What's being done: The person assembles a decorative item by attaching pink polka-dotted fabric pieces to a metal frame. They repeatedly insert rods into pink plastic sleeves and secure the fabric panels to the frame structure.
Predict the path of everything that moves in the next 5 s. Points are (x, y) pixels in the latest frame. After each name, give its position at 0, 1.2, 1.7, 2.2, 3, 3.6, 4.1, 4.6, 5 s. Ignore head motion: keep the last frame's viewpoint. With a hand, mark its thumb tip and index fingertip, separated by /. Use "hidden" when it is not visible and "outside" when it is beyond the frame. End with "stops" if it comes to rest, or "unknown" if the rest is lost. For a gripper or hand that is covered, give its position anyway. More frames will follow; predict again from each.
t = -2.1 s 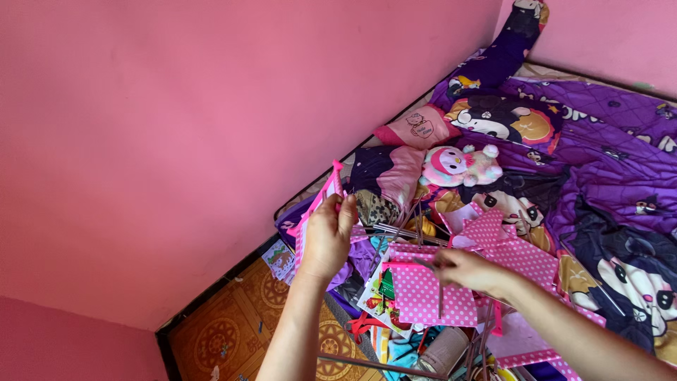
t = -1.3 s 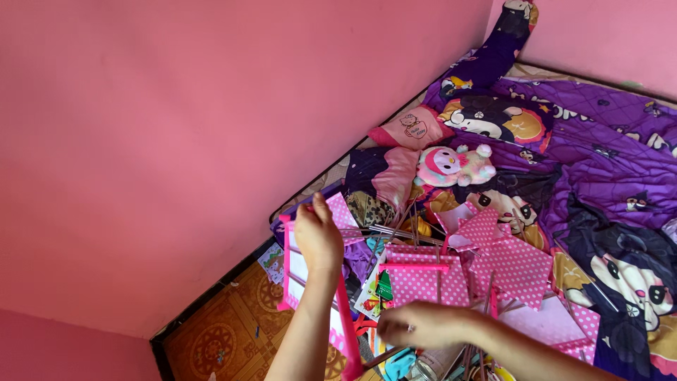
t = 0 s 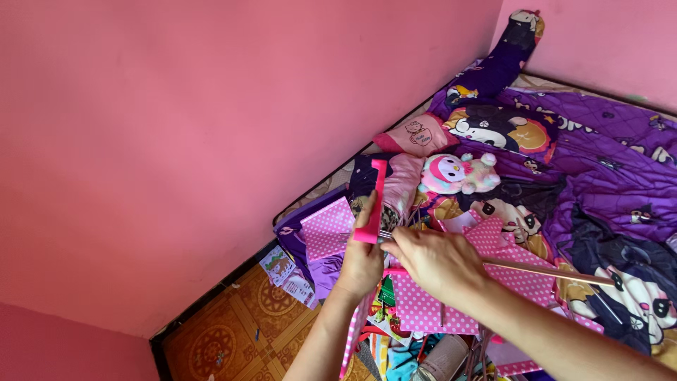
pink polka-dot fabric shelf panel with rods: (359, 312) (336, 263) (343, 260) (343, 262) (359, 247) (344, 261) (344, 256) (355, 276) (362, 306)
pink plastic side connector bar: (376, 201) (409, 178) (404, 170) (404, 175) (400, 166) (404, 180) (382, 178) (377, 196) (376, 228)
metal rod: (499, 264) (495, 312) (409, 228) (405, 235) (400, 229) (402, 241) (516, 277) (461, 248) hidden
left hand: (382, 239)/(372, 193) (401, 228)/(416, 194) (403, 221)/(415, 187) (402, 231)/(413, 192) (396, 214)/(408, 185) (397, 223)/(408, 195) (373, 214)/(389, 191) (366, 231)/(379, 196) (369, 249)/(369, 231)
right hand: (391, 247)/(406, 245) (411, 237)/(430, 265) (402, 238)/(422, 257) (411, 237)/(408, 263) (399, 233)/(421, 261) (407, 241)/(420, 267) (408, 254)/(420, 260) (448, 250)/(449, 242) (469, 256)/(466, 244)

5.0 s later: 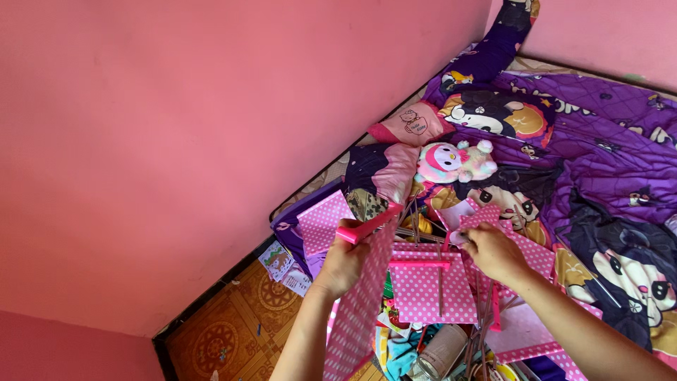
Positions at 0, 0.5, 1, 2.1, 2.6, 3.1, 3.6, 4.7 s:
pink polka-dot fabric shelf panel with rods: (360, 302) (379, 299) (403, 280) (442, 278) (446, 294) (437, 291) (412, 263) (413, 296)
pink plastic side connector bar: (371, 223) (395, 208) (368, 179) (398, 204) (397, 220) (399, 211) (337, 227) (347, 234)
left hand: (365, 244)/(365, 227) (383, 236)/(383, 221) (395, 230)/(378, 196) (412, 206)/(397, 204) (414, 225)/(396, 229) (416, 215)/(399, 220) (393, 205)/(376, 197) (406, 216)/(386, 211)
right hand: (465, 247)/(462, 235) (392, 233)/(393, 221) (396, 236)/(392, 207) (422, 200)/(419, 194) (418, 220)/(419, 220) (423, 215)/(418, 213) (399, 203)/(388, 195) (412, 228)/(397, 218)

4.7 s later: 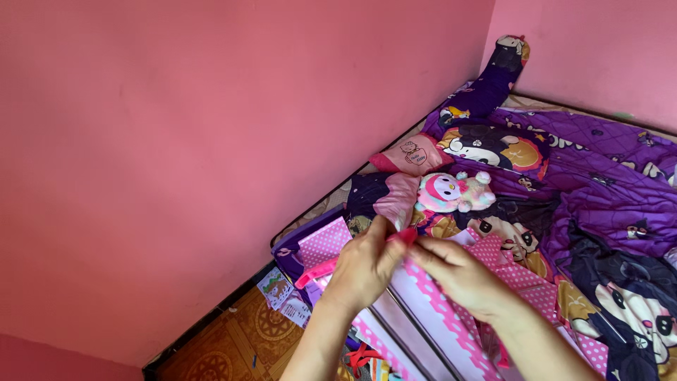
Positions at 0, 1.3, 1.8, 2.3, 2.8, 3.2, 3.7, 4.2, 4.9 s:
pink polka-dot fabric shelf panel with rods: (415, 323) (425, 285) (406, 306) (349, 319) (421, 339) (445, 340) (421, 331) (412, 274) (410, 294)
pink plastic side connector bar: (349, 259) (418, 215) (415, 218) (416, 255) (469, 237) (484, 245) (468, 231) (520, 232) (522, 266)
left hand: (408, 242)/(388, 236) (293, 204)/(286, 200) (339, 236)/(348, 226) (392, 268)/(384, 256) (413, 250)/(402, 236) (411, 246)/(403, 241) (409, 230)/(401, 220) (327, 224)/(305, 202) (306, 232)/(309, 246)
right hand: (413, 254)/(398, 243) (490, 210)/(477, 200) (482, 219)/(482, 214) (393, 271)/(396, 222) (403, 240)/(407, 216) (393, 237)/(399, 220) (402, 217)/(406, 199) (516, 196)/(518, 189) (530, 206)/(530, 211)

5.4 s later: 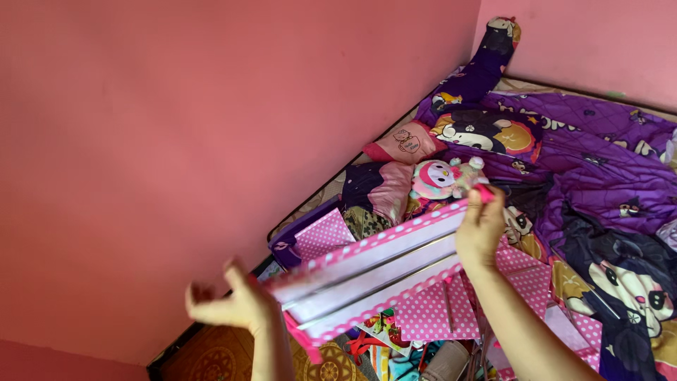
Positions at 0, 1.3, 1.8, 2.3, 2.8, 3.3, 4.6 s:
pink polka-dot fabric shelf panel with rods: (376, 273) (427, 303) (445, 258) (436, 247) (438, 257) (428, 266) (440, 291)
pink plastic side connector bar: (478, 212) (493, 205) (589, 225) (609, 253) (598, 260) (563, 274) (518, 275)
left hand: (229, 265)/(191, 281) (417, 260)/(405, 241) (388, 236)/(362, 234) (356, 186)/(320, 160) (325, 199)/(325, 206) (327, 207)/(330, 219) (396, 245)/(367, 219)
right hand: (474, 192)/(476, 188) (449, 188)/(465, 179) (590, 205)/(596, 202) (611, 228)/(613, 226) (607, 233)/(616, 235) (569, 228)/(571, 250) (474, 222)/(495, 237)

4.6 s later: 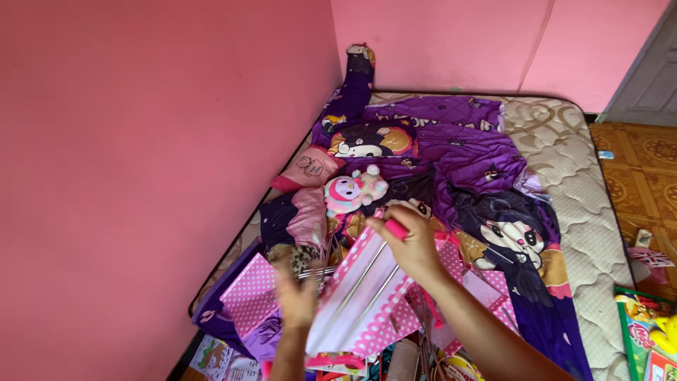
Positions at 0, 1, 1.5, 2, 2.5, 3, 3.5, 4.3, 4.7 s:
pink polka-dot fabric shelf panel with rods: (360, 294) (380, 313) (362, 300) (350, 301) (342, 314) (342, 310) (352, 311) (339, 314) (336, 317)
pink plastic side connector bar: (415, 254) (369, 237) (323, 228) (302, 242) (265, 272) (268, 269) (287, 237) (350, 232) (363, 251)
left hand: (318, 265)/(284, 250) (354, 272)/(348, 256) (297, 255)/(304, 249) (265, 264)/(267, 262) (304, 235)/(307, 228) (310, 236)/(312, 236) (315, 245)/(307, 245) (307, 252)/(305, 252) (297, 259)/(308, 257)
right hand: (367, 221)/(388, 228) (331, 292)/(317, 251) (384, 218)/(382, 207) (356, 223)/(346, 222) (327, 242)/(317, 237) (332, 249)/(322, 238) (331, 244)/(319, 239) (302, 249)/(313, 241) (304, 253)/(310, 254)

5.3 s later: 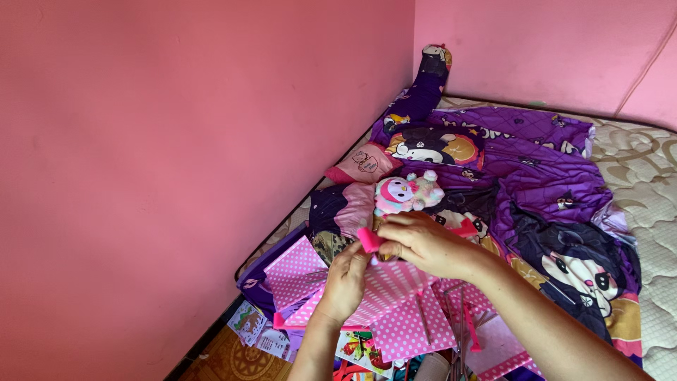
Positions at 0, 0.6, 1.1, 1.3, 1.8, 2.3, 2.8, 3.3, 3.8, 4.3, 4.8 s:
pink polka-dot fabric shelf panel with rods: (370, 294) (415, 326) (358, 310) (345, 312) (368, 323) (393, 344) (340, 341) (352, 347) (336, 312) (343, 304) (352, 298)
pink plastic side connector bar: (421, 234) (453, 263) (402, 242) (411, 244) (373, 203) (338, 232) (371, 314) (400, 293) (395, 253) (385, 278) (381, 273)
left hand: (364, 246)/(375, 239) (375, 242)/(374, 242) (373, 247)/(365, 249) (380, 254)/(373, 257) (399, 267)/(392, 258) (398, 268)/(395, 266) (376, 275)/(375, 267) (362, 264)/(359, 265) (343, 289)/(339, 280) (349, 305)/(343, 305) (372, 292)/(366, 290)
right hand: (381, 251)/(379, 242) (377, 235)/(380, 234) (393, 232)/(412, 256) (392, 223)/(415, 259) (390, 243)/(383, 234) (390, 263)/(376, 247) (386, 246)/(382, 244) (386, 287)/(380, 273) (402, 265)/(397, 254) (384, 302)/(388, 306) (361, 356)/(355, 324)

